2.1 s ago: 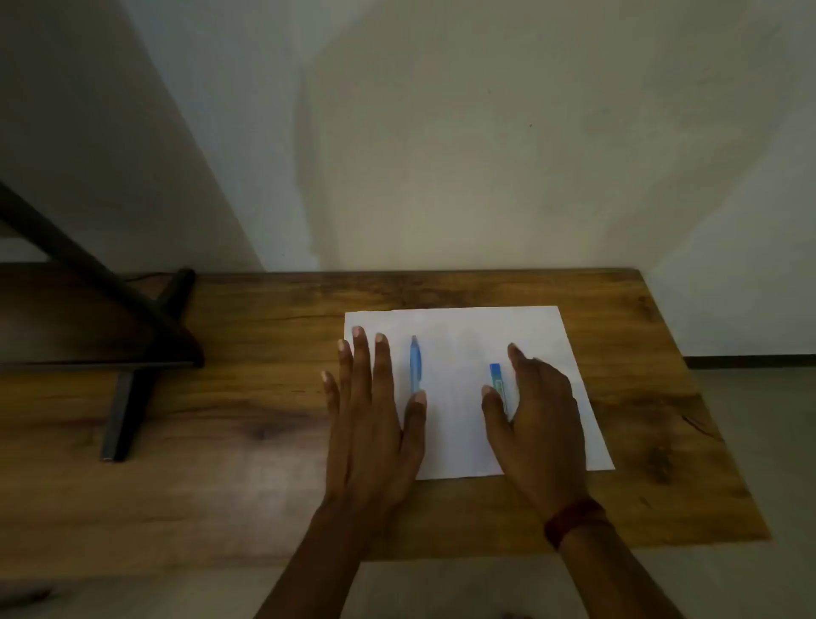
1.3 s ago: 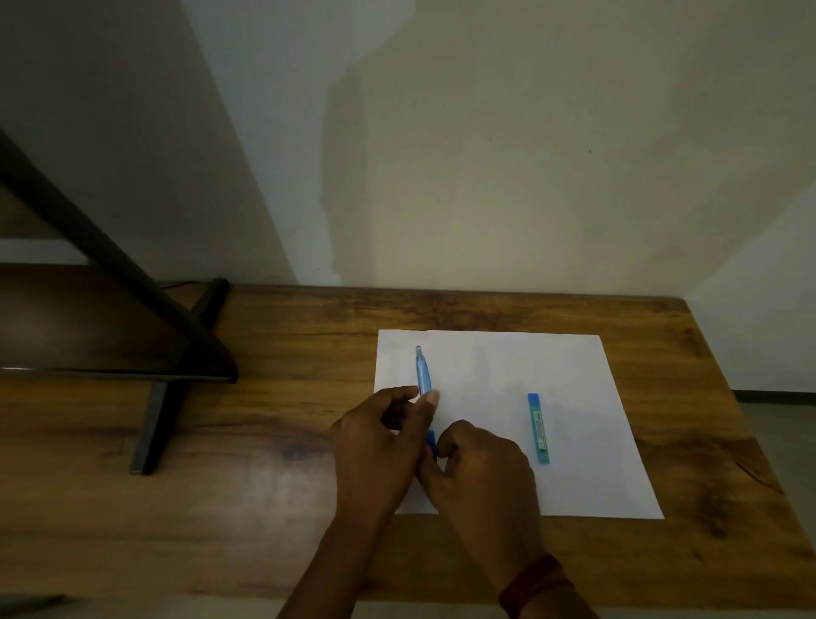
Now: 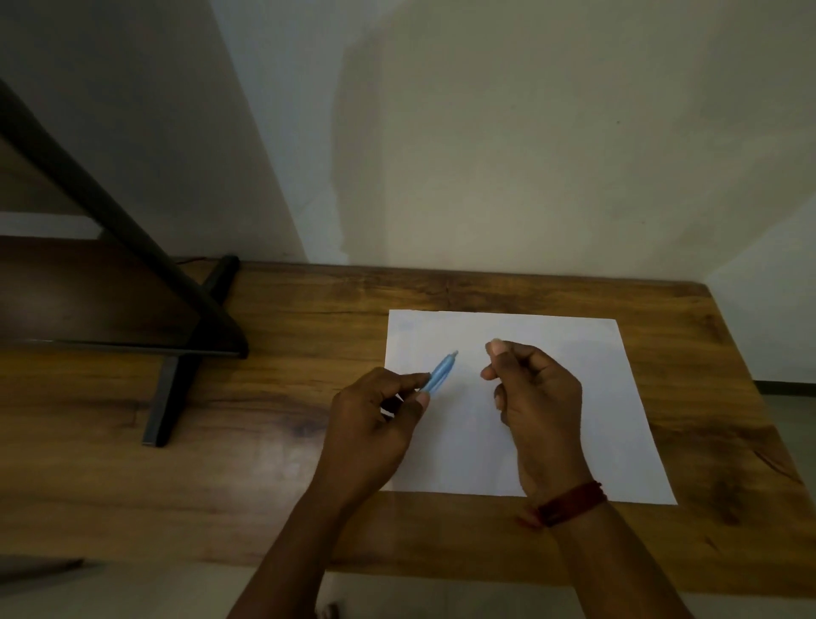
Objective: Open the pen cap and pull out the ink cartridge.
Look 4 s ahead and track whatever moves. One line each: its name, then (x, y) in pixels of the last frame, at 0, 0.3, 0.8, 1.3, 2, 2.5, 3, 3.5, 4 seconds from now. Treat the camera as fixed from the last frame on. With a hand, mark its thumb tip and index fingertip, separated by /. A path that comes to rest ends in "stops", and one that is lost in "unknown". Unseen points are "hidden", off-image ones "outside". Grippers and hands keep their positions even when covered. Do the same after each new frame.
blue mechanical pencil: (427, 387) (381, 365) (371, 368) (429, 383) (441, 395) (386, 353) (377, 353) (380, 352) (442, 378)
tiny gray pencil eraser: (455, 354) (395, 331) (385, 334) (458, 350) hidden hidden hidden (424, 410) (424, 410)
left hand: (419, 391)/(424, 369) (376, 375)/(376, 357) (367, 377)/(367, 356) (423, 388)/(429, 368) (434, 394)/(441, 376) (377, 362)/(383, 347) (370, 360)/(376, 347) (372, 359)/(376, 346) (437, 368)/(446, 359)
right hand: (489, 346)/(484, 352) (426, 371)/(444, 382) (409, 366)/(432, 378) (467, 357)/(459, 355) (515, 363)/(504, 366) (418, 397)/(434, 407) (413, 399)/(433, 407) (464, 366)/(471, 381) (475, 418)/(476, 410)

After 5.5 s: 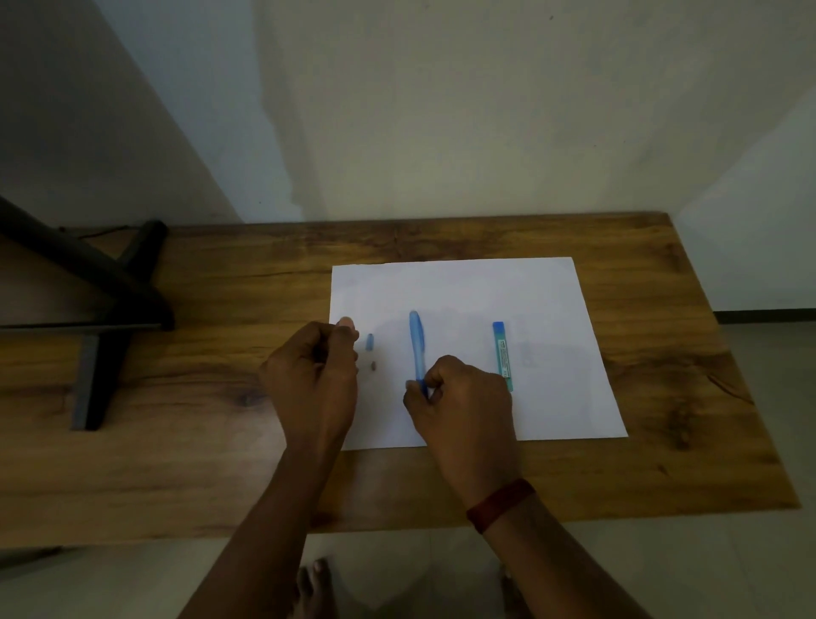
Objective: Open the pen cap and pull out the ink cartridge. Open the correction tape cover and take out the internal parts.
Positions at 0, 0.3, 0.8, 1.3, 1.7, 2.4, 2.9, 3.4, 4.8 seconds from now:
translucent teal lead case: (504, 359) (504, 359) (504, 359) (490, 339) (441, 331) (441, 342) (434, 333) (473, 348) (459, 336)
blue lead case cap: (498, 327) (498, 327) (498, 327) (478, 309) (429, 309) (453, 331) (501, 312) hidden hidden
left hand: (338, 316)/(352, 339) (353, 320)/(369, 340) (414, 328)/(422, 354) (453, 333)/(446, 326) (442, 330)/(437, 304) (435, 349)/(434, 330) (431, 339)/(428, 321) (481, 353)/(471, 328) (426, 331)/(407, 303)
right hand: (400, 375)/(421, 387) (452, 352)/(470, 358) (486, 354)/(512, 360) (476, 348)/(499, 353) (458, 345)/(469, 333) (465, 325)/(455, 324) (516, 311)/(510, 308) (541, 326)/(546, 321) (490, 335)/(482, 331)

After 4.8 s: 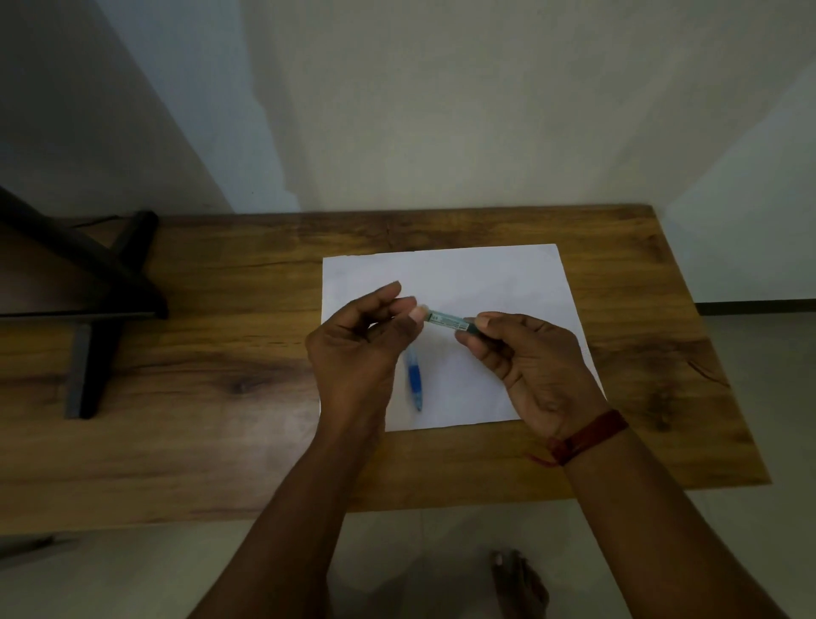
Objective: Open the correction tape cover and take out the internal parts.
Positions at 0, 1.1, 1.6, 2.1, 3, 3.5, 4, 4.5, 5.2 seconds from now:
translucent teal lead case: (450, 322) (406, 310) (397, 307) (377, 305) (373, 308) (393, 310) (441, 313) (458, 318) (454, 310)
blue lead case cap: hidden (521, 325) (521, 325) (521, 325) (521, 325) (521, 325) (520, 324) (496, 308) (491, 298)
left hand: (418, 317)/(399, 290) (387, 307)/(371, 280) (379, 305)/(363, 283) (362, 304)/(347, 286) (360, 309)/(344, 289) (378, 311)/(363, 284) (425, 318)/(421, 313) (440, 325)/(436, 316) (429, 321)/(427, 310)
right hand: (479, 321)/(472, 318) (446, 341)/(436, 332) (454, 334)/(457, 315) (447, 330)/(456, 308) (439, 341)/(459, 323) (502, 315)/(512, 301) (520, 328)/(534, 315) (507, 306)/(496, 311) (506, 296)/(492, 297)

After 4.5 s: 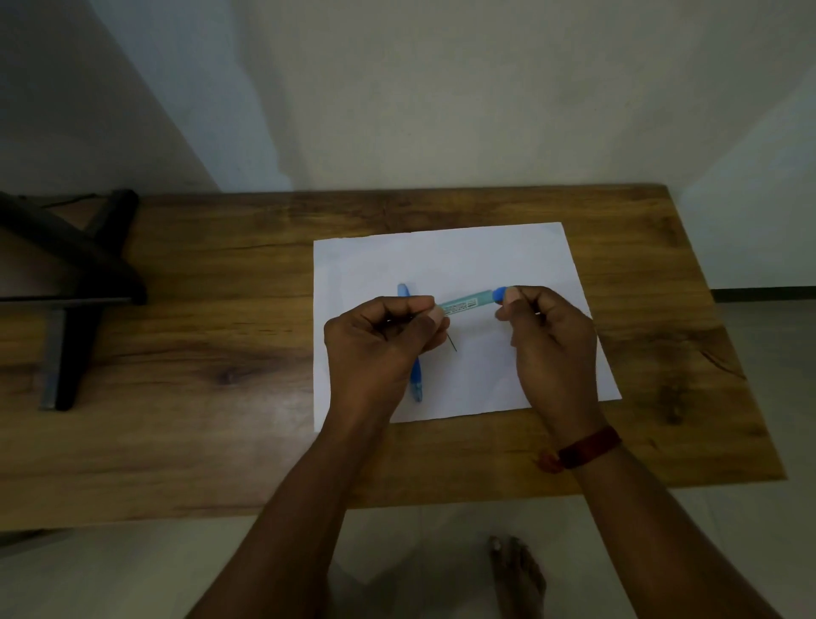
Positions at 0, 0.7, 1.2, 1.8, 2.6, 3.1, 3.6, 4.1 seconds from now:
translucent teal lead case: (459, 305) (455, 297) (453, 301) (460, 295) (458, 306) (503, 303) (500, 309) (496, 331)
blue lead case cap: (500, 295) (495, 283) (488, 285) (502, 280) (489, 291) (519, 267) (496, 283) (484, 291)
left hand: (439, 313)/(435, 303) (428, 308)/(425, 297) (431, 311)/(428, 299) (429, 310)/(426, 297) (438, 321)/(434, 311) (469, 328)/(437, 329) (357, 300)/(349, 315) (368, 310)/(357, 322)
right hand: (512, 292)/(499, 298) (511, 282)/(496, 283) (501, 282)/(489, 296) (517, 275)/(502, 277) (502, 287)/(491, 284) (482, 299)/(495, 285) (485, 319)/(507, 304) (459, 326)/(458, 308)

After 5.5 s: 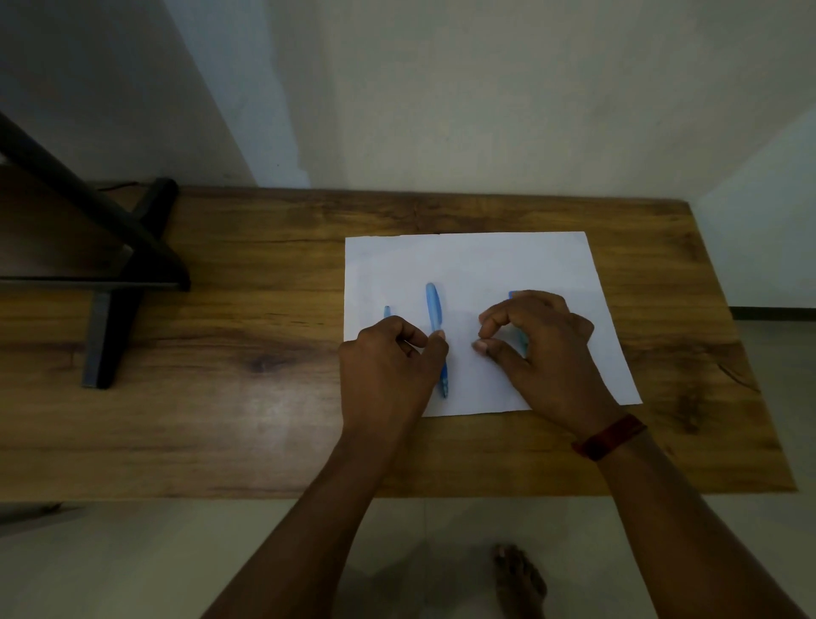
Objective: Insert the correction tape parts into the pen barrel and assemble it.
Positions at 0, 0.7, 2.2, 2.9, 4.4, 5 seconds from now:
blue mechanical pencil: (437, 329) (435, 334) (463, 336) (466, 337) (341, 290) (345, 305)
tiny gray pencil eraser: hidden hidden hidden hidden (390, 337) (415, 315)
left hand: (440, 325)/(428, 339) (450, 333)/(430, 343) (457, 351)/(450, 344) (459, 350)/(452, 341) (344, 300)/(343, 301) (347, 316)/(344, 315)
right hand: (478, 339)/(484, 331) (485, 312)/(494, 291) (523, 286)/(525, 267) (518, 291)/(520, 273) (403, 316)/(412, 309) (388, 317)/(395, 325)

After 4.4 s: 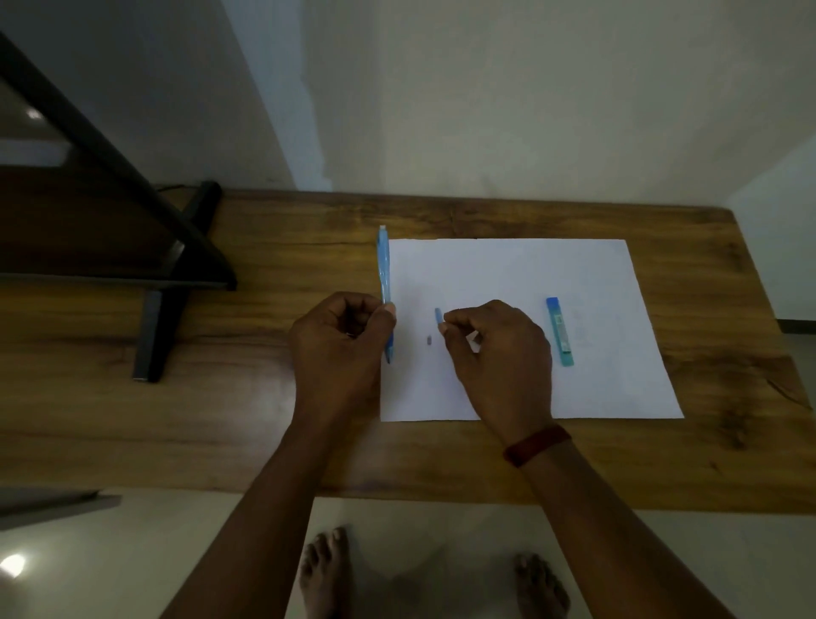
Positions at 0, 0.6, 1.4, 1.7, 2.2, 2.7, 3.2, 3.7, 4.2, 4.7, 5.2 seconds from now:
blue mechanical pencil: (386, 294) (393, 308) (445, 326) (446, 325) (434, 324) (426, 323) (422, 324) (386, 297) (380, 311) (436, 324) (481, 322)
small translucent blue pencil cap: (439, 315) (439, 315) (439, 315) (439, 315) (439, 315) (439, 315) (439, 315) (439, 315) (426, 311) (505, 283) (559, 292)
tiny gray pencil eraser: (428, 341) (456, 319) (498, 286) (498, 284) (488, 288) (480, 287) (475, 288) (421, 250) (427, 270) (493, 292) (544, 292)
left hand: (386, 303)/(384, 304) (388, 319)/(385, 317) (436, 340)/(431, 328) (434, 338)/(429, 327) (425, 339)/(416, 324) (416, 336)/(408, 325) (413, 335)/(406, 321) (374, 310)/(371, 304) (367, 322)/(364, 311) (428, 335)/(422, 323) (469, 337)/(464, 323)
right hand: (443, 320)/(451, 313) (428, 321)/(434, 329) (508, 284)/(495, 273) (507, 287)/(493, 274) (498, 289)/(483, 278) (489, 289)/(475, 278) (484, 290)/(471, 282) (449, 304)/(460, 301) (430, 305)/(441, 304) (517, 281)/(509, 272) (565, 289)/(552, 286)

